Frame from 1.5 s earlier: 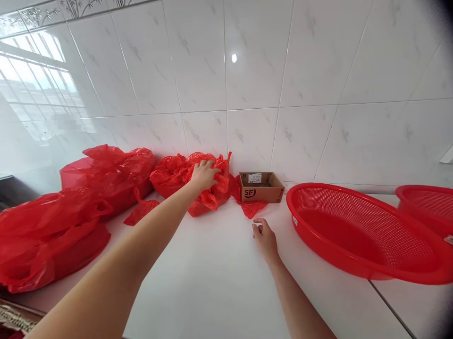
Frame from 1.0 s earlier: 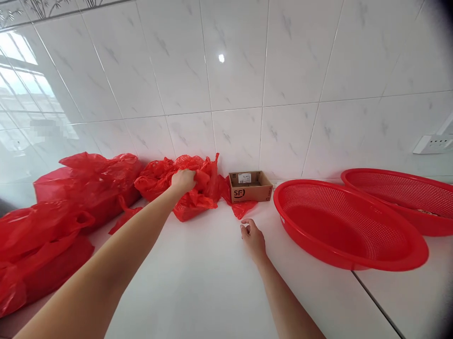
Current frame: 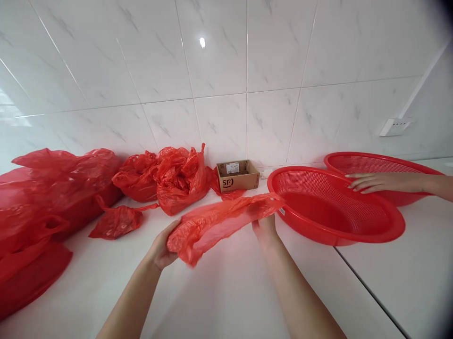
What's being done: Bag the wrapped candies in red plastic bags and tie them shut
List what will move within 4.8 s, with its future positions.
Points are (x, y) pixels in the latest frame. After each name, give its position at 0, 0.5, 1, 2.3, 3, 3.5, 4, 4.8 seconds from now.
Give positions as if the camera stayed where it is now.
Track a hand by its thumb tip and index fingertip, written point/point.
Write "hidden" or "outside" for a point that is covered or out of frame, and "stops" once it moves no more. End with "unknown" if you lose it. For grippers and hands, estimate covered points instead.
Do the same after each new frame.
red plastic bag: (216, 223) (224, 219) (220, 222) (227, 280) (247, 309) (241, 313) (244, 312) (239, 306)
red plastic colander basket: (382, 175) (382, 175) (382, 175) (407, 240) (335, 245) stops
small red candy with gold lettering: hidden hidden hidden hidden (289, 250) (289, 250) (296, 250) (221, 293)
left hand: (185, 216)/(190, 224) (213, 227)/(213, 217) (186, 231)/(189, 218) (183, 270)/(191, 245) (199, 274)/(206, 250) (198, 277)/(203, 252) (198, 276)/(200, 251) (199, 280)/(194, 249)
right hand: (252, 198)/(254, 199) (246, 199)/(248, 201) (273, 194)/(273, 190) (353, 264)/(341, 240) (305, 257)/(288, 224) (302, 254)/(286, 237) (312, 265)/(291, 247) (238, 273)/(232, 251)

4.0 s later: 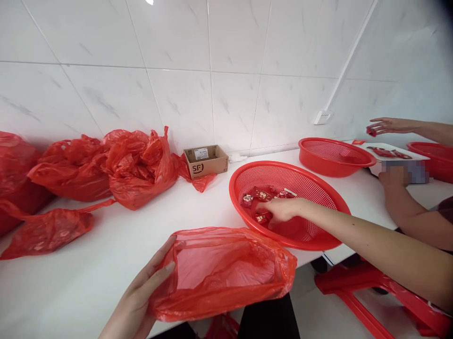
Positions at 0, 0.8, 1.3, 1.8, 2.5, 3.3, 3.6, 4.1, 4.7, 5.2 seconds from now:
red plastic bag: (223, 273) (218, 270) (216, 267) (212, 271) (214, 266) (208, 268) (209, 266) (211, 265) (206, 264) (207, 262)
red plastic colander basket: (289, 204) (289, 204) (289, 204) (289, 204) (289, 204) (289, 204) (289, 204) (289, 204) (276, 204) (281, 181)
small red candy with gold lettering: (260, 218) (201, 267) (201, 267) (201, 267) (201, 267) (201, 267) hidden hidden hidden hidden
red candy packet with gold print: (263, 195) (263, 195) (263, 195) (256, 193) (242, 189) (207, 253) stops
dark red and white candy packet: (248, 199) (248, 199) (248, 199) (248, 199) (225, 197) (188, 283) stops
red candy packet with white edges: (287, 194) (287, 194) (287, 194) (287, 194) (287, 194) (287, 194) (268, 192) (217, 237) (200, 270) (200, 270)
left hand: (177, 256)/(175, 236) (178, 260)/(168, 237) (175, 264)/(169, 241) (169, 266)/(167, 246) (169, 258)/(168, 238) (164, 260)/(159, 238) (169, 259)/(163, 237) (169, 260)/(163, 235) (148, 288)/(137, 258) (147, 287)/(163, 274)
right hand: (272, 225)/(257, 216) (215, 246)/(208, 230) (251, 195)/(246, 178) (252, 199)/(247, 196) (230, 195)/(227, 191) unknown

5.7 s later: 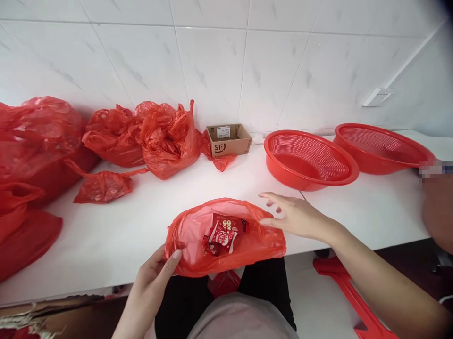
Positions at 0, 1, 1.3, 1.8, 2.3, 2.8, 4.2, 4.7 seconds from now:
red plastic bag: (225, 238) (217, 227) (216, 198) (220, 227) (208, 216) (227, 214) (223, 203) (224, 205)
left hand: (181, 247)/(187, 241) (82, 187)/(88, 186) (119, 167)/(146, 162) (219, 169)/(215, 184) (221, 176)/(216, 187) (204, 182)/(213, 179) (202, 192)/(205, 194) (203, 197)/(205, 199)
right hand: (264, 219)/(260, 194) (310, 126)/(283, 139) (280, 133)/(274, 142) (216, 163)/(205, 152) (222, 194)/(217, 193) (218, 177)/(207, 173) (240, 182)/(237, 187) (239, 182)/(238, 184)

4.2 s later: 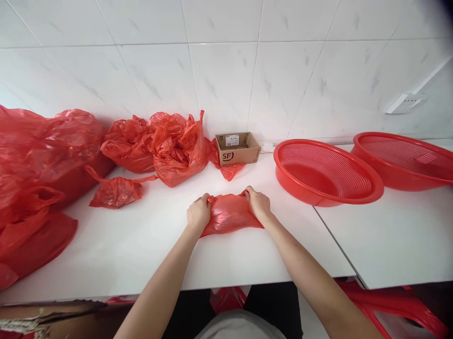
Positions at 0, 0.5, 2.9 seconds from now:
red plastic bag: (229, 214) (230, 216) (102, 209)
left hand: (208, 201)/(211, 204) (208, 206)/(211, 209) (113, 170)/(113, 172)
right hand: (247, 193)/(244, 197) (247, 192)/(245, 194) (257, 189)/(259, 187)

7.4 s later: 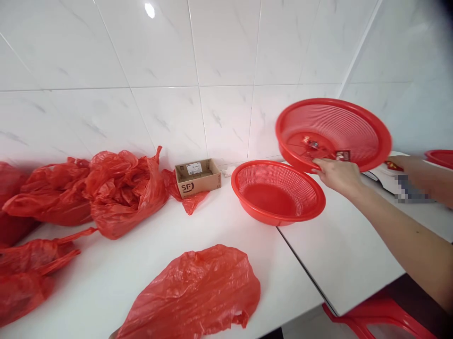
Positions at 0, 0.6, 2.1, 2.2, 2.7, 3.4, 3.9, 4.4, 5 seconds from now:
red plastic bag: hidden (196, 313) (173, 324) (170, 322) (181, 321) (191, 319) (193, 314) (190, 317) (194, 317)
red plastic colander basket: (333, 136) (206, 221) (261, 203) stops
small dark wrapped candy: (314, 146) (314, 146) (314, 146) (314, 146) (284, 180) (185, 290) outside stops
red candy packet with gold print: hidden (198, 263) hidden hidden hidden hidden hidden hidden (152, 325)
right hand: (316, 170)/(312, 164) (252, 269)/(225, 270) (231, 321)/(203, 286) outside/(186, 301) (228, 216)/(229, 209) (202, 288)/(179, 270) (214, 223)/(206, 215) (245, 227)/(245, 226) (202, 262)/(196, 249)

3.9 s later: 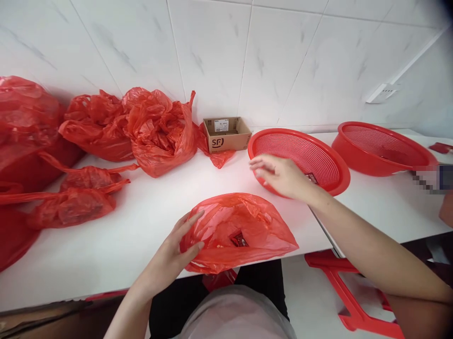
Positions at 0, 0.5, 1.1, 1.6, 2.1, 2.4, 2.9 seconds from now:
red plastic bag: (237, 234) (236, 234) (238, 235) (237, 240) (237, 248) (237, 252) (235, 252)
red candy packet with gold print: hidden hidden (224, 229) (211, 240) stops
plain red candy packet: (296, 179) (296, 179) (296, 179) (284, 181) (257, 185) (230, 230) (232, 228)
dark candy packet with white border: (311, 178) (311, 178) (311, 178) (311, 178) (311, 178) (311, 178) (289, 184)
left hand: (201, 241)/(202, 213) (189, 271)/(188, 243) (202, 258)/(200, 237) (196, 260)/(197, 235) (200, 256)/(193, 222) (195, 266)/(192, 225) (194, 269)/(190, 230)
right hand: (258, 172)/(248, 165) (273, 184)/(273, 183) (254, 198)/(246, 189) unknown

